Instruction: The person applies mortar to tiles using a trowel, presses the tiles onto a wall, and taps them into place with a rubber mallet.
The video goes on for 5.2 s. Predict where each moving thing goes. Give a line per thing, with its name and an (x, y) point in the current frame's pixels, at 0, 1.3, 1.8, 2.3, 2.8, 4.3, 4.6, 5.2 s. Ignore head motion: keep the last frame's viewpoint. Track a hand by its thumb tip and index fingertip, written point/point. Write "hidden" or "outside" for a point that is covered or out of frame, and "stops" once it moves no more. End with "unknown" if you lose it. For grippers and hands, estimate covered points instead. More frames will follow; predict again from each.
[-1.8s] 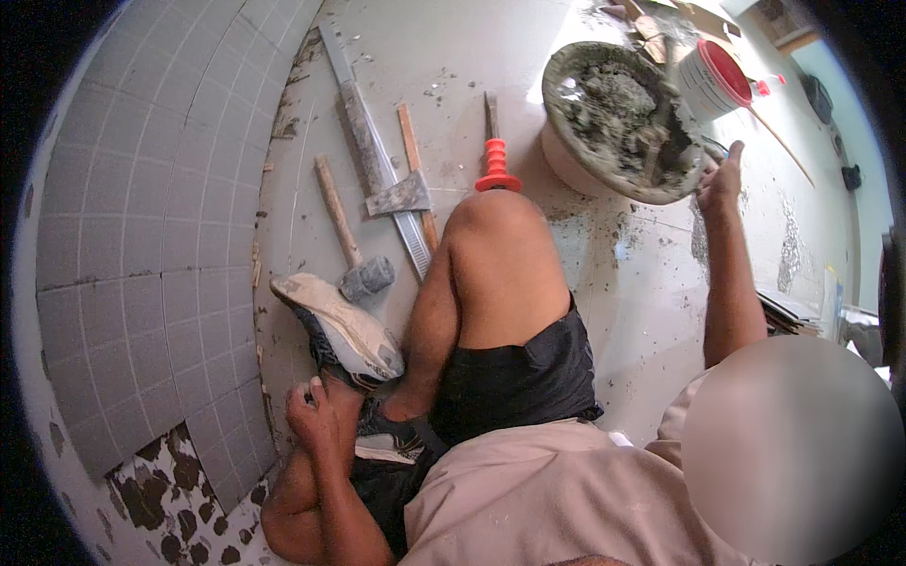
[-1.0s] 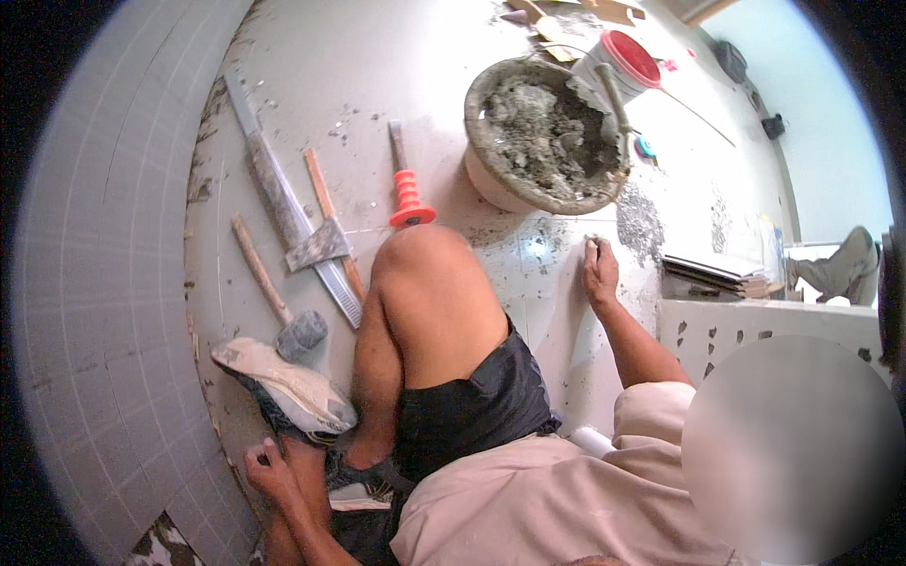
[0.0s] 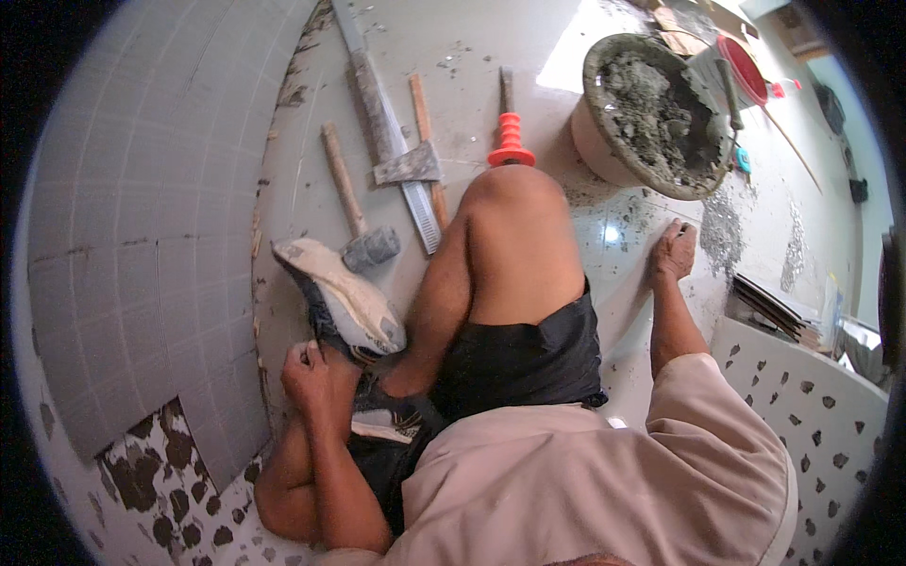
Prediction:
left hand: (312, 341)/(308, 345) (310, 333)/(310, 339) (310, 331)/(310, 338) (309, 332)/(308, 340) (309, 333)/(308, 342) (309, 336)/(308, 346) (308, 333)/(309, 342) (195, 401)/(192, 399)
right hand: (677, 218)/(681, 226) (669, 211)/(673, 220) (669, 211)/(673, 220) (668, 213)/(673, 222) (667, 214)/(673, 224) (665, 208)/(668, 216) (669, 204)/(673, 213) (656, 210)/(661, 215)

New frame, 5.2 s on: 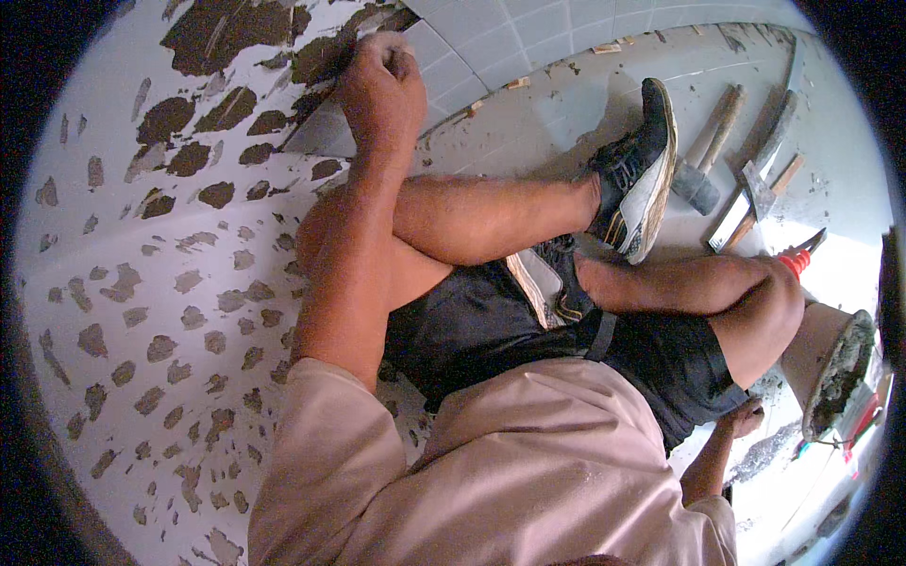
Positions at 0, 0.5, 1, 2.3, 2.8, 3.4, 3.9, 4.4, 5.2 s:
rubber mallet with wooden handle: (702, 168) (702, 168) (702, 168) (710, 164) (750, 186) hidden (822, 99) (769, 204) (845, 177)
left hand: (408, 50)/(404, 45) (405, 34)/(399, 27) (410, 19)/(391, 26) (414, 31)/(404, 26) (411, 4)/(410, 30) outside/(422, 33) (396, 4)/(423, 40) outside/(418, 45) outside/(416, 38)
right hand: (758, 395)/(753, 400) (745, 401)/(749, 394) (809, 363)/(811, 355) (692, 197)/(715, 160) (710, 220)/(757, 176) unknown

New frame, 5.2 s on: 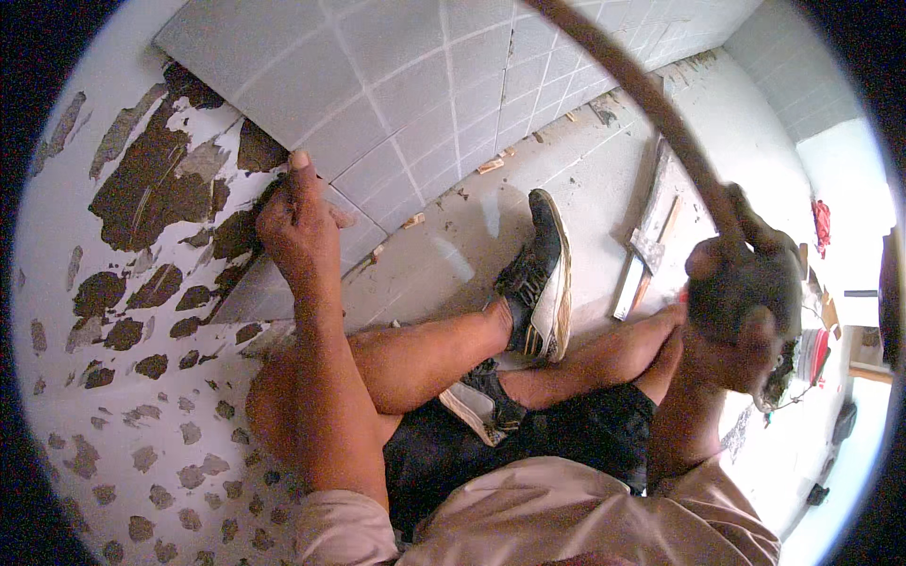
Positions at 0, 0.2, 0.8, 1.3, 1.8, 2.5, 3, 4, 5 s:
rubber mallet with wooden handle: (733, 252) (715, 219) (656, 294) (738, 217) (660, 280) (644, 306) (673, 264) (714, 246) (609, 304)
left hand: (304, 152)/(327, 195) (302, 151)/(332, 196) (283, 159)/(318, 199) (284, 163)/(323, 201) (312, 173)/(321, 192) (327, 179)/(318, 190) (325, 197)/(316, 189) (329, 180)/(322, 189) (336, 179)/(327, 192)
right hand: (759, 303)/(751, 211) (754, 282)/(750, 185) (620, 350)/(663, 252) (755, 317)/(731, 204) (651, 337)/(674, 243) (606, 346)/(671, 280) (647, 307)/(692, 221) (671, 310)/(721, 213) (572, 374)/(622, 277)

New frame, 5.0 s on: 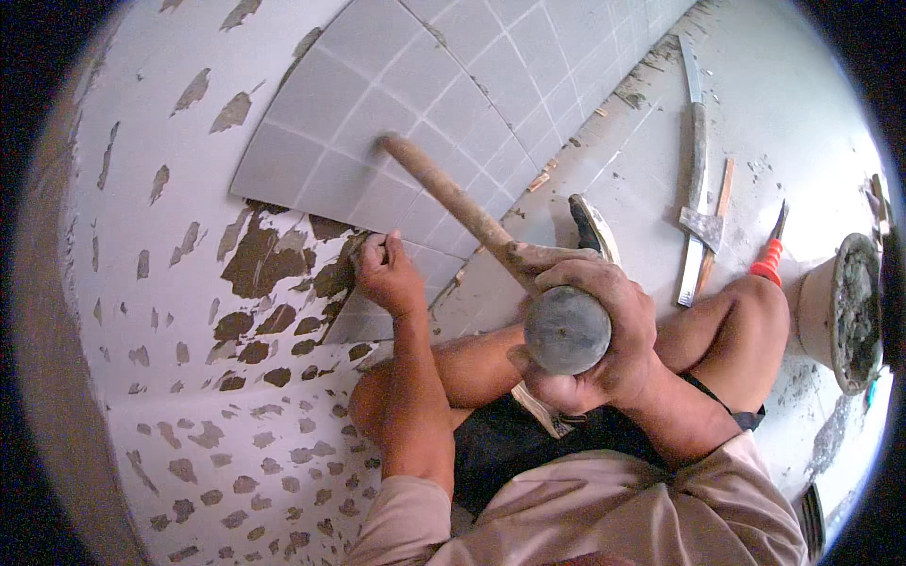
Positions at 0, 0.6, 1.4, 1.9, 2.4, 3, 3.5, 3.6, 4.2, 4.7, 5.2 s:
rubber mallet with wooden handle: (545, 297) (582, 255) (600, 292) (617, 268) (616, 268) (630, 261) (642, 253) (645, 253) (665, 239) (660, 241) (652, 245)
left hand: (395, 231)/(391, 242) (390, 236)/(385, 244) (387, 260)/(378, 251) (386, 254)/(370, 243) (382, 235)/(375, 248) (379, 233)/(372, 247) (378, 234)/(370, 247) (376, 236)/(368, 248) (404, 296)/(392, 284) (478, 293)/(474, 286) (465, 270)/(467, 260)
right hand: (526, 358)/(547, 272) (563, 300)/(591, 222) (596, 327)/(606, 271) (606, 292)/(622, 258) (609, 283)/(623, 255) (623, 275)/(639, 248) (640, 260)/(650, 240) (645, 257)/(651, 239) (663, 241)/(680, 223) (641, 254)/(669, 228) (635, 251)/(657, 230)

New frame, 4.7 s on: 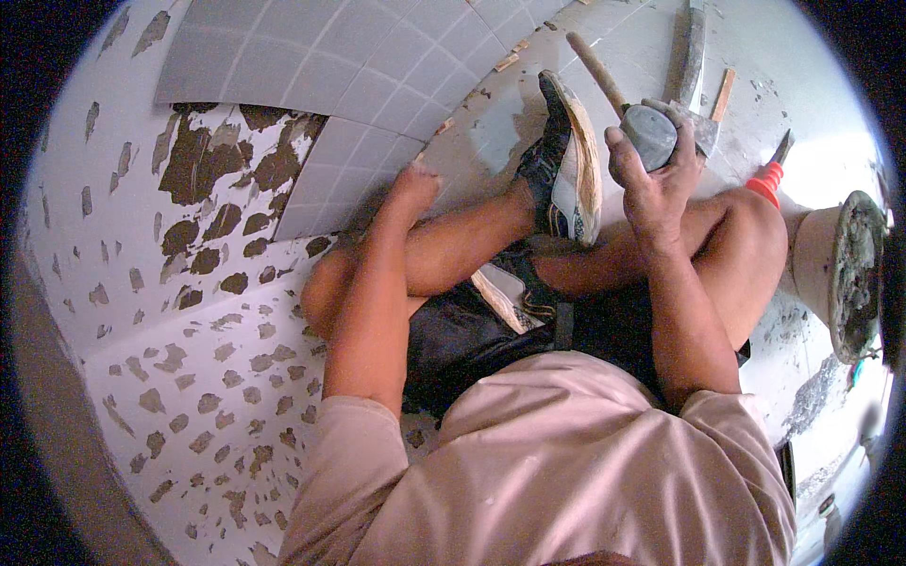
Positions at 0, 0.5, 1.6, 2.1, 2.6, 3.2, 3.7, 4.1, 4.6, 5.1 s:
rubber mallet with wooden handle: (637, 125) (627, 128) (607, 116) (642, 69) (654, 61) (649, 65) (628, 146) stops
left hand: (435, 180)/(431, 173) (422, 158)/(425, 148) (403, 132)/(400, 115) (678, 112)/(682, 101) (745, 153)/(746, 142) (694, 94)/(691, 82) (477, 80)/(474, 83) (472, 135)/(467, 141) (450, 140)/(458, 145) (452, 151)/(456, 156)
right hand: (611, 131)/(647, 108) (605, 127)/(633, 110) (597, 143)/(628, 102) (588, 148)/(594, 143) (589, 149)/(591, 142) (591, 160)/(591, 154) (601, 143)/(603, 140) (587, 143)/(590, 140) (605, 128)/(607, 129) unknown

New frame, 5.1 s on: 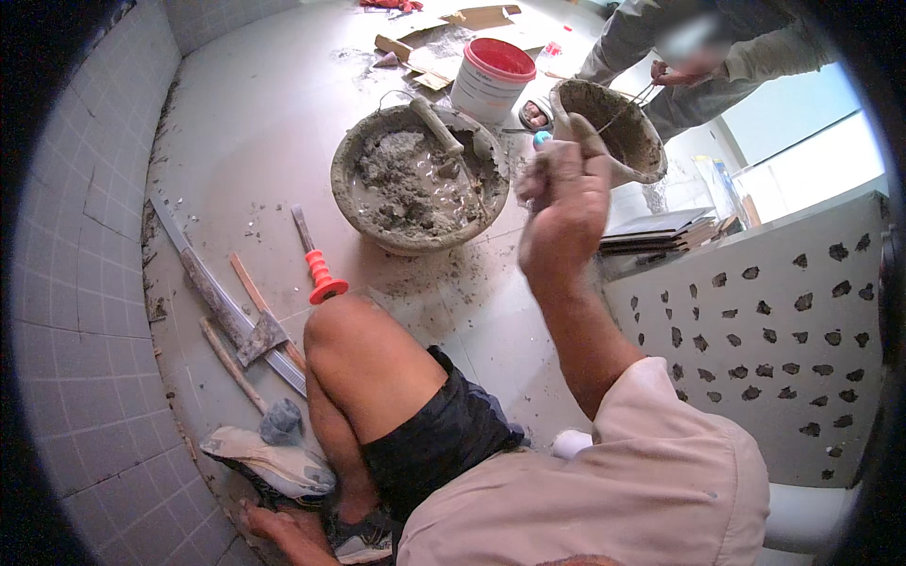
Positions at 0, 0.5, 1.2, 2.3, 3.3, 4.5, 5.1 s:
small mortar-stained bucket: (617, 130) (552, 170) (561, 215) stops
narrow metal trowel: hidden hidden hidden hidden (470, 53) (430, 111) (440, 73)
left hand: (252, 504)/(258, 501) (243, 507)/(247, 506) (251, 506)/(255, 504) (251, 496)/(252, 493) (249, 548)/(259, 550) (277, 408)/(279, 412) (245, 483)/(250, 483)
right hand: (560, 149)/(562, 124) (566, 97)/(550, 108) (460, 131)/(450, 135) (461, 287)/(431, 272) (458, 342)/(429, 330) (480, 87)/(427, 64) (479, 45)/(459, 36)

